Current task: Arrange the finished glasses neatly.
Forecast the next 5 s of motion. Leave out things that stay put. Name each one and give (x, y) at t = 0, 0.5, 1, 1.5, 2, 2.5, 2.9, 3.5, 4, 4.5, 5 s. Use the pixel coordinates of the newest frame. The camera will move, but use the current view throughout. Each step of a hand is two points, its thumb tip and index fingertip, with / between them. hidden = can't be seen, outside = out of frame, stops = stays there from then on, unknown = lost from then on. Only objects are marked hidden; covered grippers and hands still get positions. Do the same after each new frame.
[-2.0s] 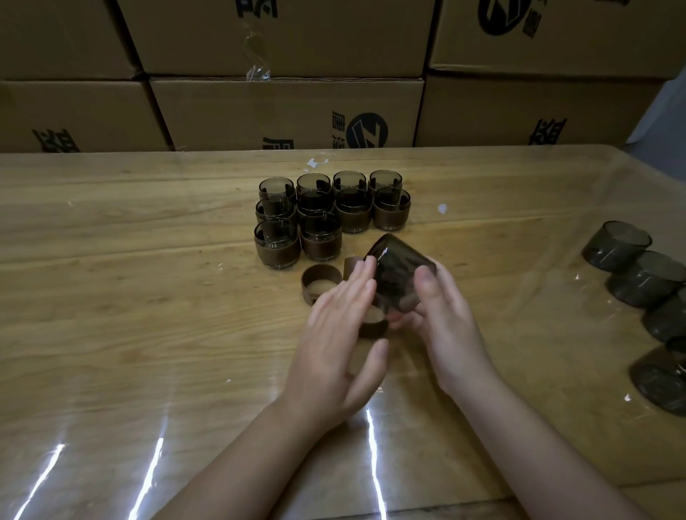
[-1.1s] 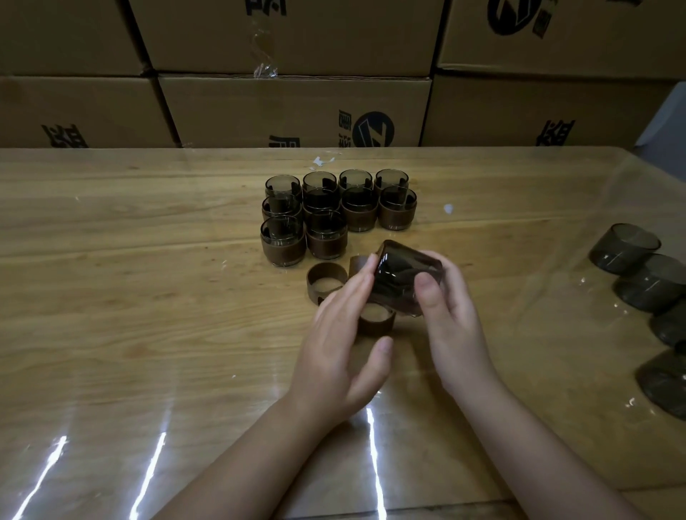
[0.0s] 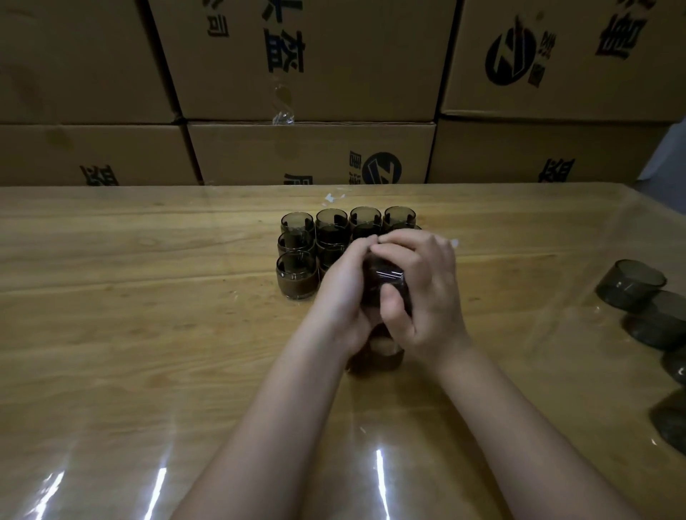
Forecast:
smoky glass cup: (384, 279) (396, 262) (386, 273) (392, 253) (356, 252) (346, 240) (356, 253) (360, 258) (384, 277) (377, 255) (374, 254)
brown C-shaped band: (384, 348) (384, 348) (384, 348) (384, 348) (384, 348) (383, 338) (398, 337) (412, 248) (398, 263) (378, 265) (375, 270)
left hand: (378, 235)/(401, 245) (404, 245)/(407, 233) (379, 234)/(396, 240) (386, 216)/(388, 221) (368, 251)/(344, 214) (341, 213)/(341, 212) (351, 232)/(362, 235) (336, 223)/(360, 233) (383, 233)/(399, 247) (360, 233)/(380, 231) (353, 234)/(366, 230)
right hand: (384, 273)/(377, 238) (403, 229)/(378, 233) (375, 255)/(373, 227) (416, 217)/(382, 218) (378, 247)/(340, 239) (383, 354)/(374, 344) (394, 337)/(406, 350) (429, 245)/(427, 258) (404, 255)/(413, 262) (391, 221)/(381, 216) (399, 221)/(361, 230)

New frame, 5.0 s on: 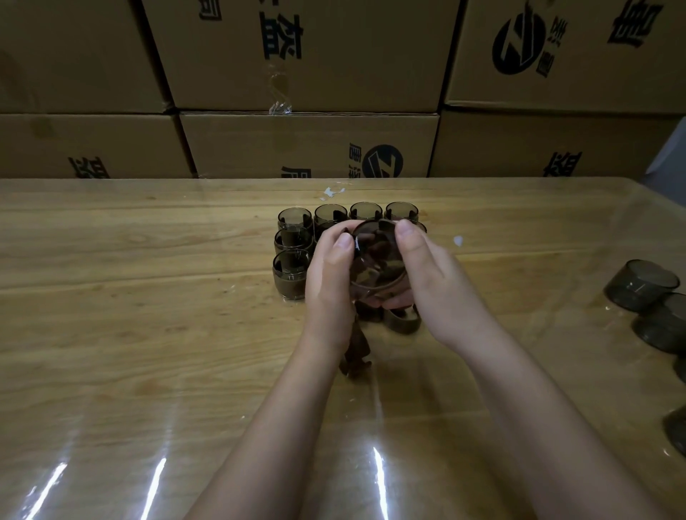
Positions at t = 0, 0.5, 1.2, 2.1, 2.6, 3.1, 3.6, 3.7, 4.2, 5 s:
smoky glass cup: (377, 257) (379, 258) (373, 252) (383, 256) (388, 255) (381, 237) (372, 233) (372, 235) (365, 236) (365, 239)
brown C-shaped band: (379, 279) (381, 282) (373, 269) (383, 267) (388, 268) (380, 239) (373, 234) (372, 236) (364, 239) (364, 238)
left hand: (354, 236)/(368, 230) (357, 238)/(365, 226) (338, 226)/(383, 238) (347, 230)/(378, 240) (352, 232)/(396, 242) (376, 255)/(381, 237) (356, 241)/(352, 204) (355, 241)/(354, 204) (343, 240)/(346, 202) (342, 240)/(347, 208)
right hand: (405, 224)/(363, 231) (412, 221)/(372, 250) (399, 220)/(367, 241) (402, 235)/(382, 242) (411, 222)/(389, 235) (426, 211)/(417, 196) (393, 244)/(394, 193) (393, 245)/(393, 196) (384, 242)/(384, 196) (382, 243)/(385, 200)

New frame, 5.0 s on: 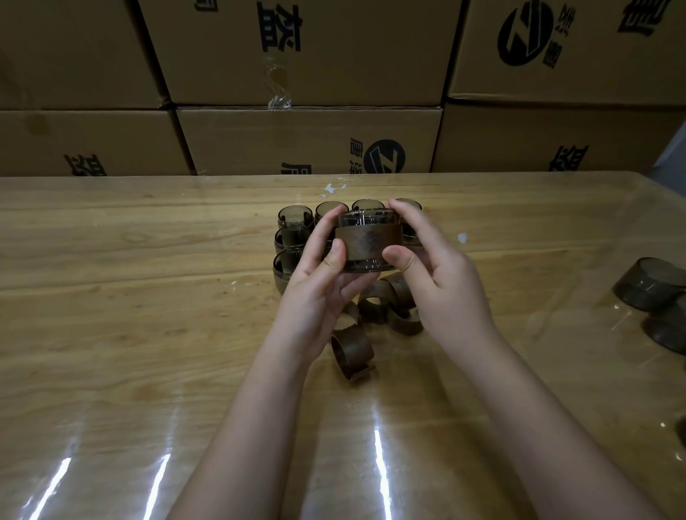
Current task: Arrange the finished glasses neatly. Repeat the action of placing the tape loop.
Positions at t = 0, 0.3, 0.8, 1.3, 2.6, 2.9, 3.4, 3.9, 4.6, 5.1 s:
smoky glass cup: (369, 240) (369, 246) (395, 241) (432, 244) (395, 269) (401, 268) (390, 269) stops
smoky glass cup: (682, 431) (682, 431) (682, 431) (682, 431) (682, 431) (682, 431) (682, 431) (682, 431) (682, 431) outside
brown C-shaped band: (369, 241) (368, 246) (390, 246) (423, 247) (386, 276) stops
brown C-shaped band: (352, 353) (352, 353) (352, 353) (352, 353) (380, 355) (393, 346) (380, 355) (383, 385) stops
brown C-shaped band: (400, 291) (400, 291) (400, 291) (400, 291) (405, 324) (412, 326) (410, 336) stops
brown C-shaped band: (405, 319) (405, 319) (405, 319) (405, 319) (396, 350) stops
left hand: (345, 241)/(350, 207) (344, 245)/(352, 235) (367, 265)/(358, 227) (388, 294)/(385, 269) (364, 291)/(372, 300) (357, 287)/(366, 305) (339, 290)/(365, 287) (341, 301)/(353, 300) (388, 326)/(386, 308) (381, 322)/(383, 310)
right hand: (386, 244)/(389, 199) (379, 252)/(388, 210) (396, 270)/(401, 199) (415, 265)/(428, 256) (383, 279)/(389, 259) (384, 277)/(390, 261) (402, 276)/(409, 247) (447, 286)/(438, 280) (493, 340)/(488, 337) (656, 402)/(665, 437)

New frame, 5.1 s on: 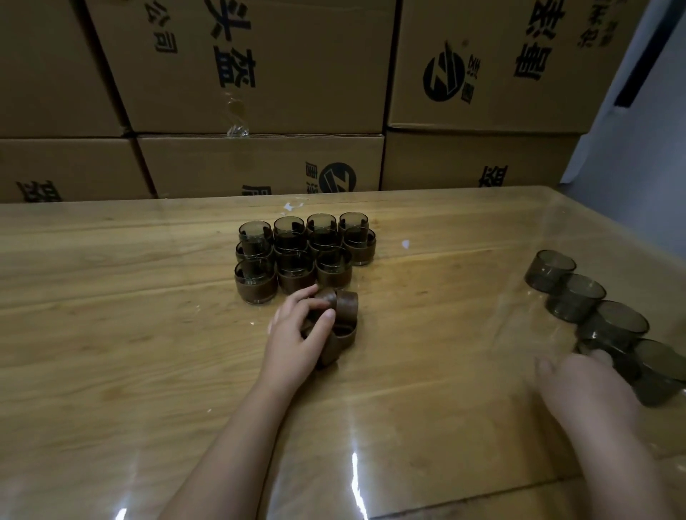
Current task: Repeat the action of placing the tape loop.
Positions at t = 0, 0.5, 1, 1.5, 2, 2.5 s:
smoky glass cup: (606, 362) (332, 290) (326, 288) (336, 287) (339, 288) (349, 294)
left hand: (329, 311)/(333, 303) (334, 320)/(304, 269) (331, 308)/(302, 274) (340, 315)/(309, 266) (347, 317)/(313, 267) (348, 322)/(326, 271)
right hand: (544, 355)/(555, 383) (343, 298)/(330, 300) (344, 324)/(351, 283) (352, 318)/(362, 276) (365, 306)/(361, 278) (384, 296)/(374, 269)

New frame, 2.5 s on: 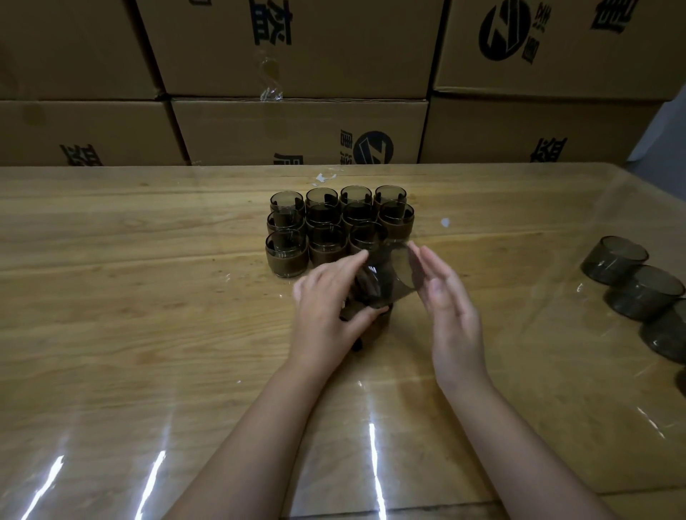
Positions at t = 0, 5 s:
smoky glass cup: (386, 273) (323, 261)
left hand: (383, 303)/(362, 247) (301, 232)/(328, 228)
right hand: (428, 279)/(416, 247) (400, 291)/(406, 253)

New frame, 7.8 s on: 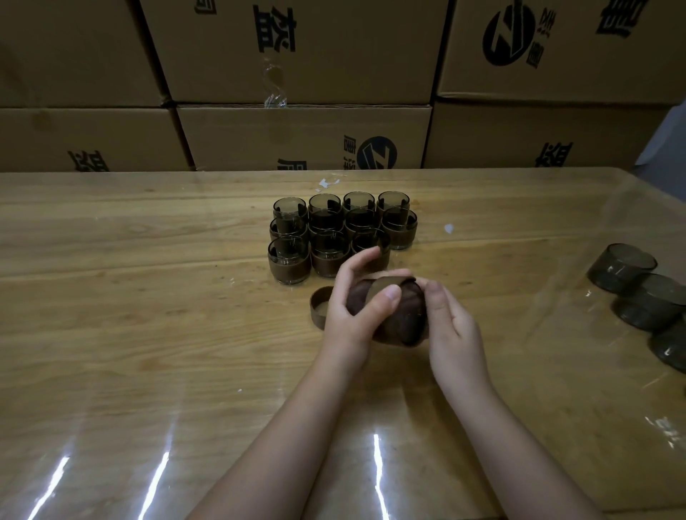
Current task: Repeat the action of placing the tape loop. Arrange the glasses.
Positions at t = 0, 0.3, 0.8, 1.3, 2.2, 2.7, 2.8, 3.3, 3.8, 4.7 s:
smoky glass cup: (386, 310) (379, 299) (396, 307) (388, 321) (401, 331) (416, 281) (416, 280) (388, 290) (389, 297) (444, 269)
brown C-shaped band: (388, 306) (364, 302) (396, 294) (389, 308) (401, 319) (418, 283) (418, 281) (389, 292) (391, 300) (442, 274)
left hand: (399, 289)/(386, 251) (362, 269)/(362, 243) (370, 267)/(401, 264) (381, 273)/(385, 270) (373, 262)/(382, 272) (385, 272)/(389, 252) (395, 282)/(402, 262) (375, 284)/(382, 257) (375, 297)/(388, 266) (290, 282)/(299, 276)
right hand: (432, 283)/(403, 277) (401, 297)/(381, 276) (414, 299)/(406, 260) (413, 315)/(391, 259) (428, 284)/(411, 286) (437, 279)/(385, 274) (444, 275)/(376, 277) (412, 286)/(362, 284) (412, 289)/(360, 292) (431, 274)/(443, 261)

